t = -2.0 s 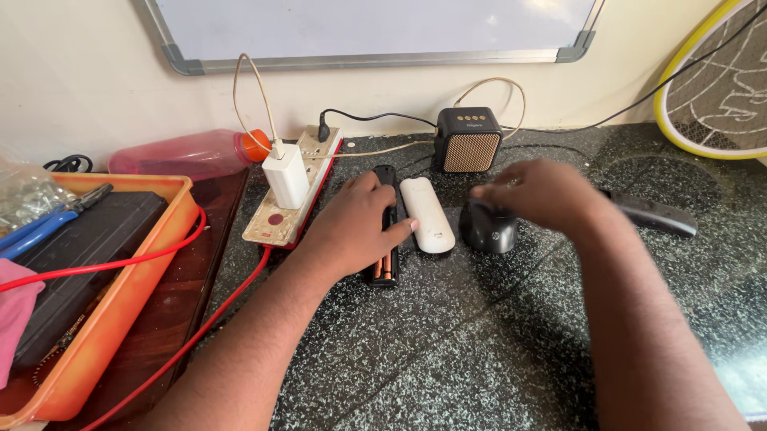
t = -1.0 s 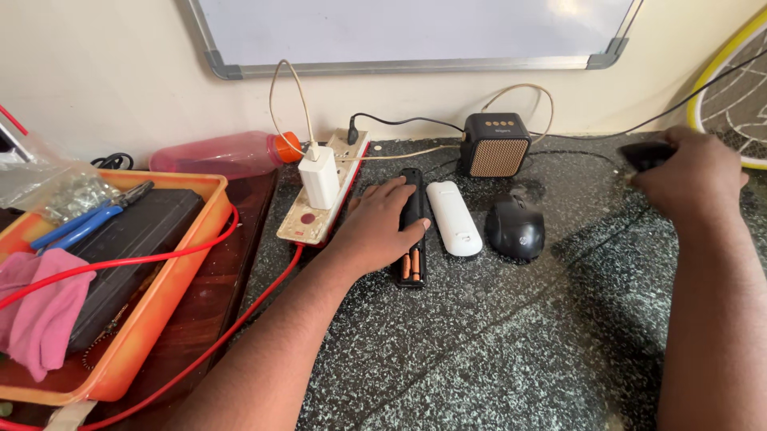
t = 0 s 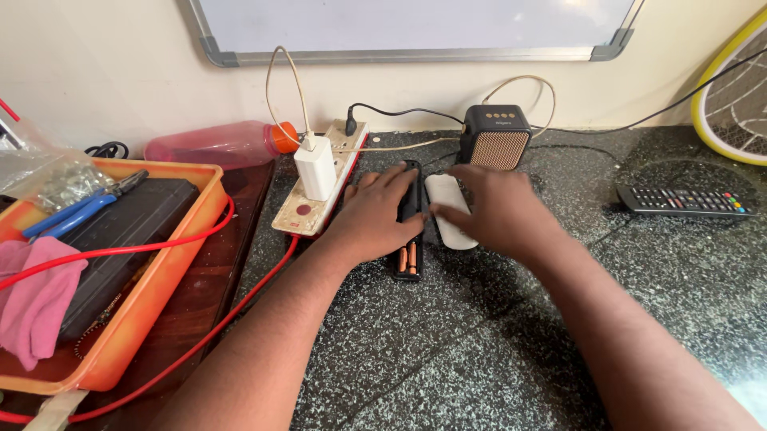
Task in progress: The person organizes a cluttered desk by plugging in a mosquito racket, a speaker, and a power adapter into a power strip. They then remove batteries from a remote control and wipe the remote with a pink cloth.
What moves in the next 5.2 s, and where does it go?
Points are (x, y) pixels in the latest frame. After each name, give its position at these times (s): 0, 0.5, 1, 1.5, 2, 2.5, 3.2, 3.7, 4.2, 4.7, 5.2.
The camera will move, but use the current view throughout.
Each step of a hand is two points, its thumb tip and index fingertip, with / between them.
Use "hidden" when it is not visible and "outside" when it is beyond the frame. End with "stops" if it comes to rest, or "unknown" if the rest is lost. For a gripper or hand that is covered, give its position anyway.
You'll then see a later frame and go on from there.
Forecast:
slim black remote: (411, 218) (411, 218) (411, 218) (411, 218) (411, 214) (407, 211) (459, 243) (455, 247) (466, 241) (467, 223) (468, 214)
white remote: (449, 211) (457, 217) (537, 222) (562, 211) (556, 218) stops
black computer mouse: (536, 230) (558, 241) (580, 252) (611, 249) (626, 248) (607, 227) (603, 218) stops
copper and black battery: (412, 257) (412, 257) (412, 257) (412, 257) (412, 257) hidden hidden hidden hidden (491, 272) (486, 267)
copper and black battery: (403, 259) (403, 259) (403, 259) (403, 259) (403, 259) hidden hidden hidden hidden (479, 275) (475, 269)
left hand: (421, 223)/(409, 166) (423, 218)/(402, 154) (425, 224)/(407, 166) (432, 230)/(412, 175) (433, 227)/(409, 180) (420, 214)/(402, 193) (446, 231)/(443, 219) (442, 234)/(449, 204) (447, 206)/(434, 213) (443, 214)/(438, 207) (453, 235)/(443, 208)
right hand: (437, 209)/(452, 170) (444, 232)/(442, 172) (507, 229)/(503, 172) (560, 203)/(539, 160) (578, 211)/(588, 178) (589, 221)/(591, 186) (478, 184)/(483, 177) (464, 208)/(485, 200) (448, 217)/(468, 192) (466, 192)/(461, 172) (472, 183)/(465, 171)

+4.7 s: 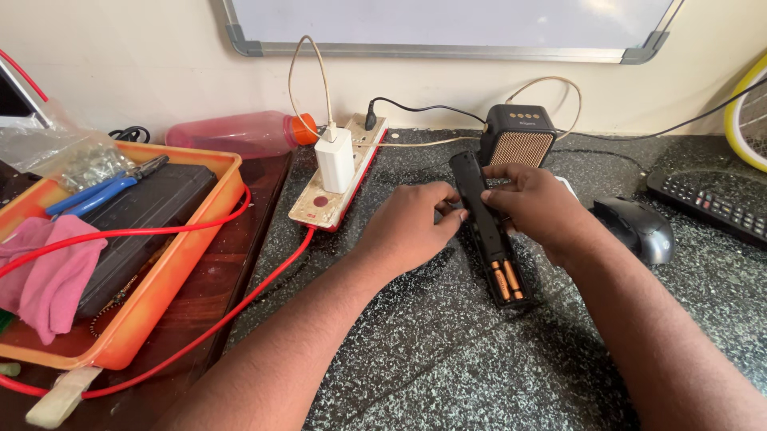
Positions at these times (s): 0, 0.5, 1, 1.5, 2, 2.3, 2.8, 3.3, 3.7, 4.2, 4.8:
slim black remote: (487, 227) (488, 218) (493, 206) (495, 192) (493, 187) (494, 186) (494, 187) (492, 196) (495, 198) (486, 209) (491, 205)
copper and black battery: (512, 279) (507, 274) (502, 264) (499, 255) (490, 250) (491, 248) (488, 249) (492, 254) (491, 256) (480, 242) (452, 286)
copper and black battery: (501, 281) (496, 275) (492, 263) (489, 253) (480, 248) (481, 247) (479, 250) (483, 258) stops
left hand: (463, 217)/(457, 210) (472, 239)/(463, 211) (485, 266)/(477, 201) (481, 266)/(481, 194) (488, 274)/(486, 194) (486, 275)/(490, 197) (481, 274)/(498, 208) (490, 279)/(501, 213) (486, 264)/(501, 222) (468, 220)/(482, 215) (481, 279)/(472, 263)
right hand: (486, 196)/(482, 175) (494, 187)/(486, 174) (496, 177)/(496, 162) (505, 164)/(507, 145) (503, 161)/(506, 147) (502, 161)/(507, 144) (502, 164)/(509, 148) (496, 171)/(510, 161) (499, 173)/(512, 164) (488, 180)/(504, 171) (492, 177)/(508, 166)

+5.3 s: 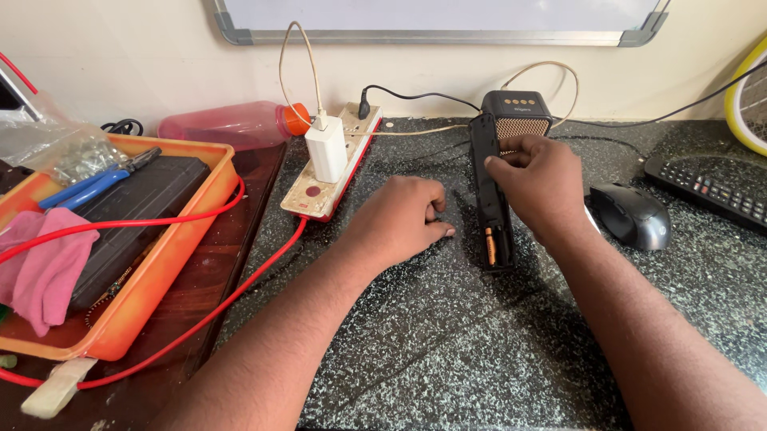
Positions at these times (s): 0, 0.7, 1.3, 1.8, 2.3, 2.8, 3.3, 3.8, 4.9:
slim black remote: (490, 194) (492, 145) (486, 143) (474, 144) (476, 142) (473, 142) (467, 145) (481, 140) (513, 123)
copper and black battery: (490, 247) (462, 207) hidden hidden hidden hidden hidden hidden hidden
left hand: (449, 234)/(437, 217) (461, 211)/(461, 216) (454, 205)/(456, 215) (449, 203)/(463, 208) (450, 204)/(464, 207) (450, 202)/(468, 207) (451, 197)/(464, 204) (451, 206)/(465, 197) (439, 205)/(436, 189)
right hand: (490, 163)/(505, 150) (506, 134)/(511, 116) (495, 135)/(505, 113) (480, 141)/(491, 115) (484, 141)/(496, 111) (482, 139)/(494, 112) (476, 143)/(486, 115) (489, 135)/(507, 110) (525, 118)/(548, 98)

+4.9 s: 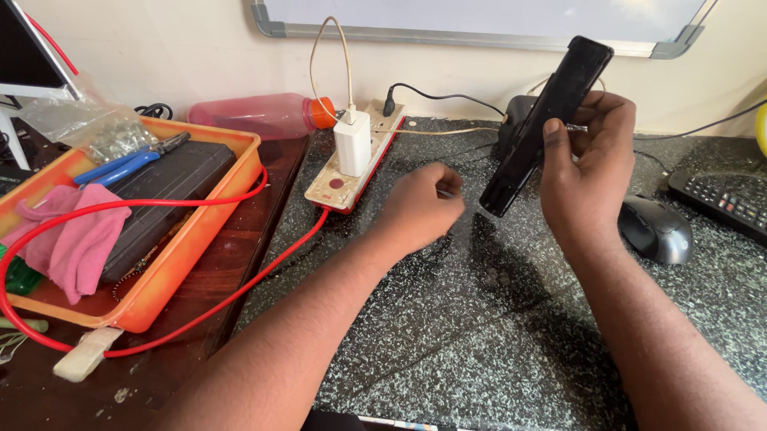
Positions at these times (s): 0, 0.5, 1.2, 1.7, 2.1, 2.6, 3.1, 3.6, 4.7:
slim black remote: (543, 127) (528, 139) (523, 140) (524, 143) (535, 139) (590, 157) (554, 181) (511, 210) (508, 166)
pink cloth: (71, 237) (71, 237) (71, 237) (64, 228) (284, 267) (615, 193) (551, 154) (456, 152) (492, 227)
left hand: (462, 204)/(459, 187) (458, 202)/(451, 193) (210, 225)/(176, 223) (104, 265)/(103, 262) (187, 222)/(149, 195) (603, 180)/(625, 91) (553, 123)/(528, 49) (422, 97)/(389, 65) (467, 109)/(486, 96)
right hand: (555, 123)/(580, 104) (542, 131)/(563, 112) (535, 131)/(556, 116) (537, 132)/(557, 117) (547, 128)/(569, 110) (595, 114)/(587, 112) (576, 129)/(514, 136) (475, 197)/(461, 136) (508, 161)/(512, 114)

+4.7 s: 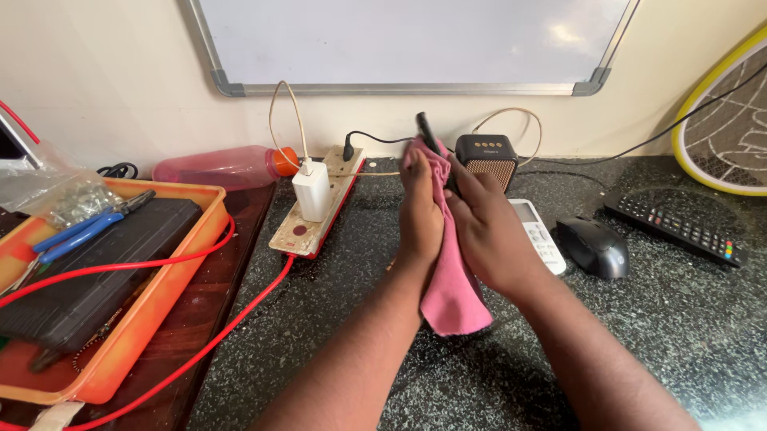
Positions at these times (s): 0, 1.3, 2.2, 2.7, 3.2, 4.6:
slim black remote: (451, 198) (546, 159) (465, 169) (402, 222) (471, 222) hidden
pink cloth: (448, 251) (506, 274) (452, 259) (378, 211) (365, 174) (389, 257)
left hand: (412, 150)/(431, 135) (508, 190)/(529, 156) (433, 148)/(443, 120) (325, 129)/(345, 110) (309, 100)/(339, 83) (409, 196)/(395, 187)
right hand: (449, 194)/(450, 152) (549, 151)/(552, 132) (456, 173)/(475, 130) (392, 243)/(402, 172) (466, 238)/(442, 181) (411, 262)/(409, 248)

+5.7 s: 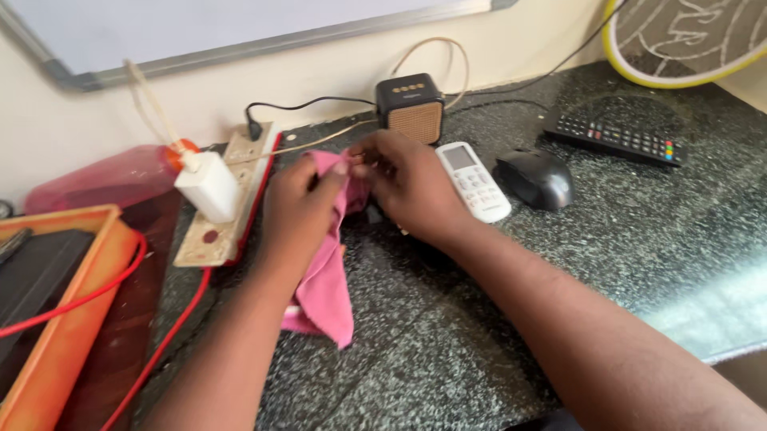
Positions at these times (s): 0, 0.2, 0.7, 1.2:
pink cloth: (326, 251) (324, 265) (331, 267) (332, 253)
left hand: (346, 166)/(339, 178) (320, 153)/(350, 171) (347, 200)/(361, 182) (339, 201)/(333, 190)
right hand: (359, 168)/(358, 151) (351, 173)/(355, 151) (351, 179)/(357, 168) (361, 197)/(364, 183)

